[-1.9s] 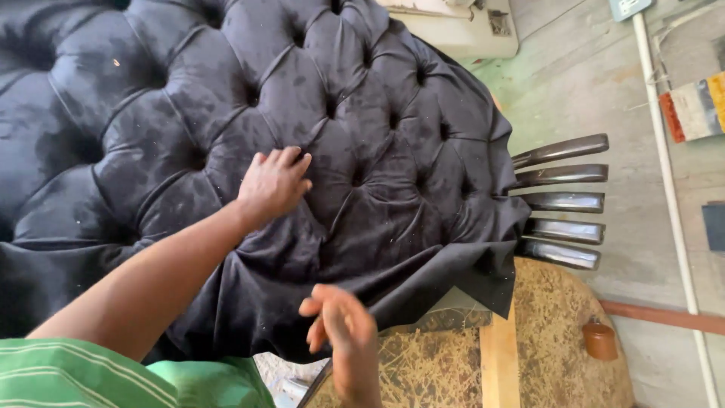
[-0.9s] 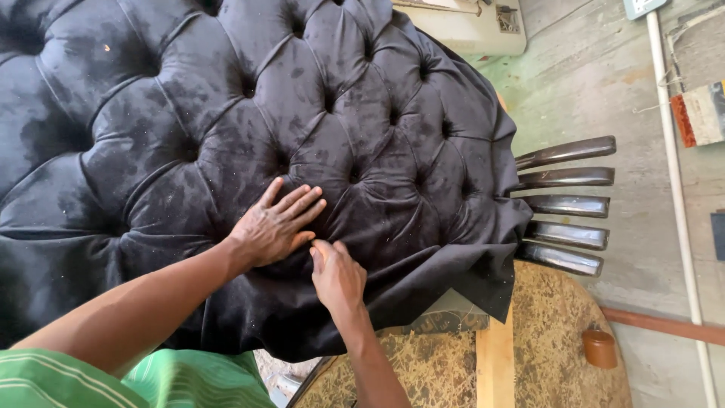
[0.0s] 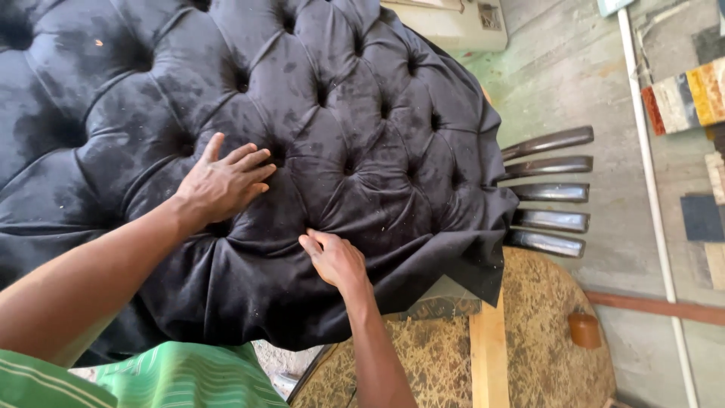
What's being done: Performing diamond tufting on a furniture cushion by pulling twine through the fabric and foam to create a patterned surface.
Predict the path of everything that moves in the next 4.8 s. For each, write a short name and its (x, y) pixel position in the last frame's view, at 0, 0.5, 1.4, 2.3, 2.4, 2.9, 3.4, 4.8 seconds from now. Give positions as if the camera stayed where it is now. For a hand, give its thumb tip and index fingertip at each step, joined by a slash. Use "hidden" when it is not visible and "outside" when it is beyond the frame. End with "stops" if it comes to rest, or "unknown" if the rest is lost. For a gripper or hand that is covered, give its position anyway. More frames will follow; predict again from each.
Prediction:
left hand: (271, 187)/(274, 169) (295, 199)/(296, 194) (283, 181)/(288, 178) (284, 170)/(284, 168) (284, 173)/(287, 171) (290, 170)/(296, 161) (323, 206)/(335, 178) (327, 214)/(338, 178)
right hand: (302, 237)/(310, 232) (300, 224)/(310, 213) (289, 205)/(301, 196) (298, 195)/(299, 197) (299, 194)/(300, 196) (300, 198)/(301, 195) (307, 254)/(311, 237) (299, 254)/(310, 235)

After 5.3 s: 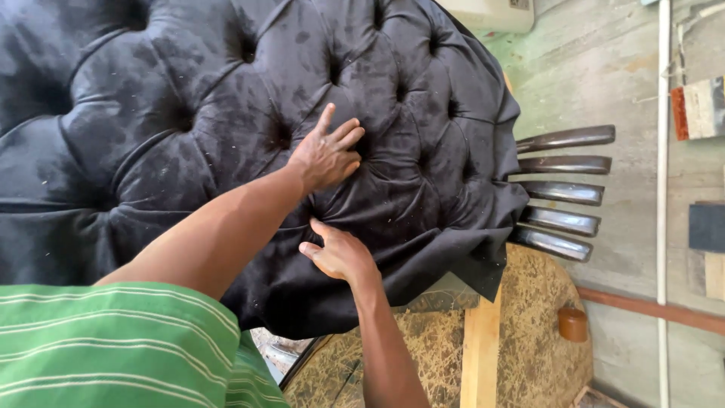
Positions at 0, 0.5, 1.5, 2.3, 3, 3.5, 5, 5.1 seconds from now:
black velvet upholstery fabric: (252, 134) (250, 136) (251, 133) (249, 138) (252, 138) (244, 136) (246, 153) (248, 155)
left hand: (360, 165)/(358, 155) (329, 192)/(343, 178) (351, 168)/(338, 175) (365, 179)/(370, 163) (319, 219)/(340, 171) (310, 205)/(342, 170) (315, 209)/(342, 180) (314, 210)/(342, 181)
right hand: (303, 243)/(312, 220) (303, 244)/(315, 227) (304, 248)/(313, 223) (306, 246)/(315, 225) (306, 251)/(316, 230) (359, 327)/(351, 318) (378, 223)/(372, 226) (388, 226)/(379, 225)

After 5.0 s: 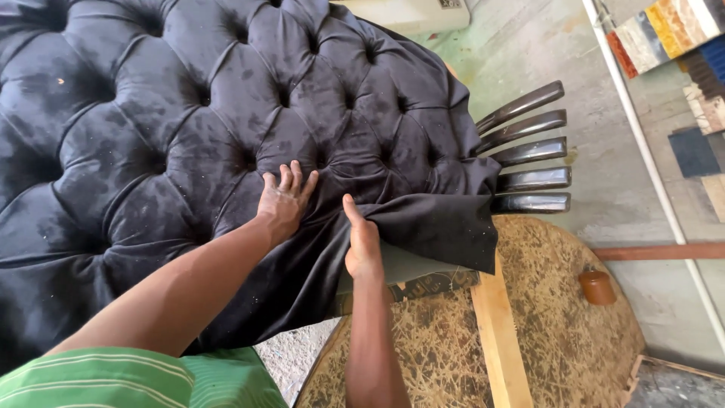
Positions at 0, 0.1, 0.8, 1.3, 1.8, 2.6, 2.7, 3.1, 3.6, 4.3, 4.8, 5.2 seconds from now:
left hand: (296, 206)/(315, 175) (295, 207)/(315, 176) (295, 208)/(315, 176) (291, 204)/(314, 173) (296, 200)/(322, 178) (296, 207)/(322, 177) (295, 203)/(321, 177) (296, 201)/(322, 177) (300, 203)/(326, 177) (294, 222)/(311, 179) (335, 169)/(338, 166) (342, 189)/(352, 182)
right hand: (339, 190)/(346, 205) (350, 192)/(352, 202) (361, 202)/(371, 216) (356, 214)/(375, 233) (356, 220)/(371, 233) (394, 252)/(400, 245) (367, 228)/(373, 217) (353, 221)/(366, 212) (362, 223)/(365, 213) (354, 223)/(357, 214) (354, 211)/(361, 200) (351, 198)/(357, 191)

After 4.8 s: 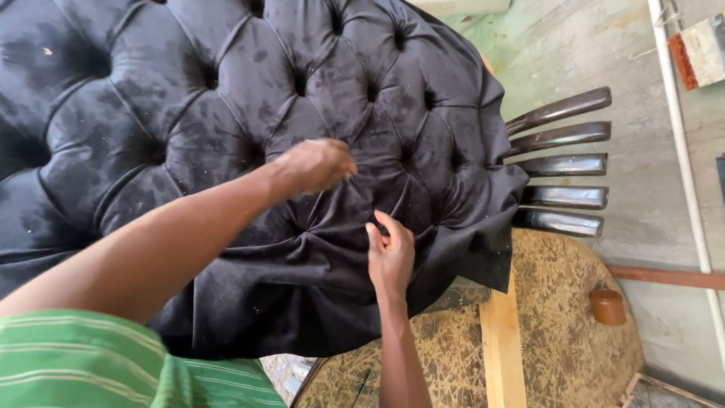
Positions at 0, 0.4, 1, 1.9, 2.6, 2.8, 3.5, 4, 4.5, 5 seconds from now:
left hand: (349, 176)/(353, 172) (355, 196)/(366, 188) (362, 193)/(359, 191) (394, 192)/(406, 169) (395, 194)/(405, 170) (395, 198)/(406, 171) (398, 205)/(409, 171) (336, 208)/(341, 178) (369, 210)/(365, 204) (373, 213)/(364, 207)
right hand: (367, 227)/(376, 215) (364, 208)/(372, 201) (372, 210)/(375, 205) (371, 215)/(372, 210) (379, 220)/(379, 211) (387, 222)/(391, 223) (382, 247)/(375, 237) (383, 240)/(377, 233) (381, 240)/(379, 231) (377, 243)/(380, 232)

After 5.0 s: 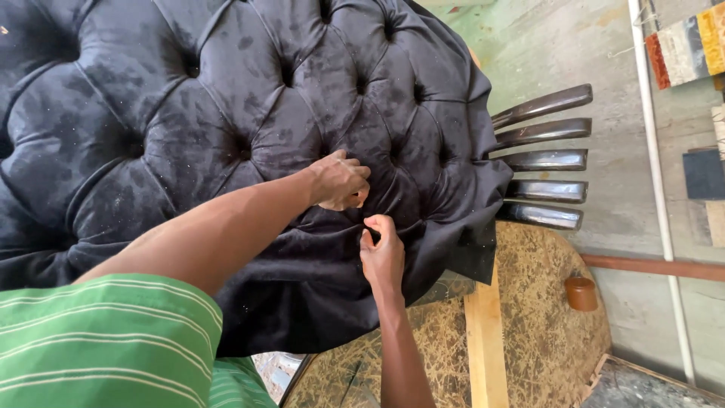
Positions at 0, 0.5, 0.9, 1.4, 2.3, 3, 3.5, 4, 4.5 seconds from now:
black velvet upholstery fabric: (215, 150) (217, 147) (216, 146) (223, 147) (214, 147) (277, 172) (280, 199) (280, 201) (280, 191)
left hand: (361, 203)/(352, 197) (373, 198)/(366, 190) (384, 187)/(375, 180) (385, 166)/(383, 158) (380, 203)/(378, 198) (384, 177)/(390, 179) (381, 178)/(387, 182) (385, 177)/(388, 176) (386, 176)/(390, 174)
right hand: (366, 233)/(369, 222) (367, 231)/(366, 224) (368, 231)/(365, 222) (370, 233)/(368, 222) (393, 166)/(394, 157) (388, 198)/(391, 195) (384, 195)/(389, 198) (381, 198)/(385, 198) (375, 192)/(376, 195)

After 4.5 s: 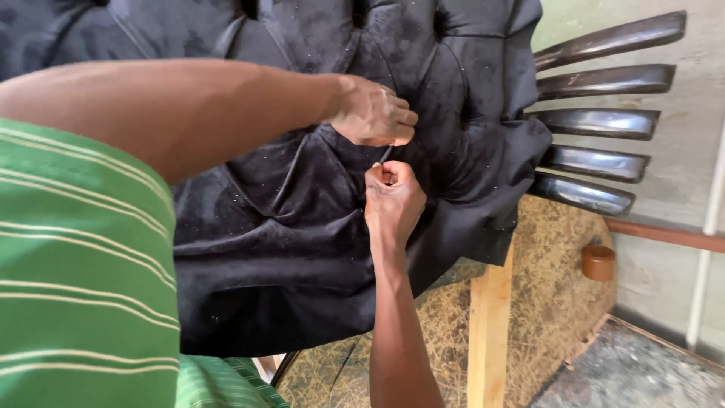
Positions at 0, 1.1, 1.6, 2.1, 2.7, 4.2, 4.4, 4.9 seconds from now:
black velvet upholstery fabric: (255, 164) (176, 105) (171, 106) (177, 114) (184, 122) (169, 128) stops
left hand: (391, 143)/(396, 139) (414, 117)/(404, 114) (401, 121)/(389, 123) (412, 127)/(402, 118) (395, 136)/(387, 144) (369, 220)/(365, 200) (357, 242)/(358, 215) (367, 222)/(362, 220)
right hand: (376, 168)/(377, 170) (386, 159)/(384, 159) (381, 158)/(380, 157) (381, 162)/(382, 161) (392, 184)/(392, 181) (381, 216)/(382, 204) (384, 212)/(382, 202) (380, 202)/(376, 192)

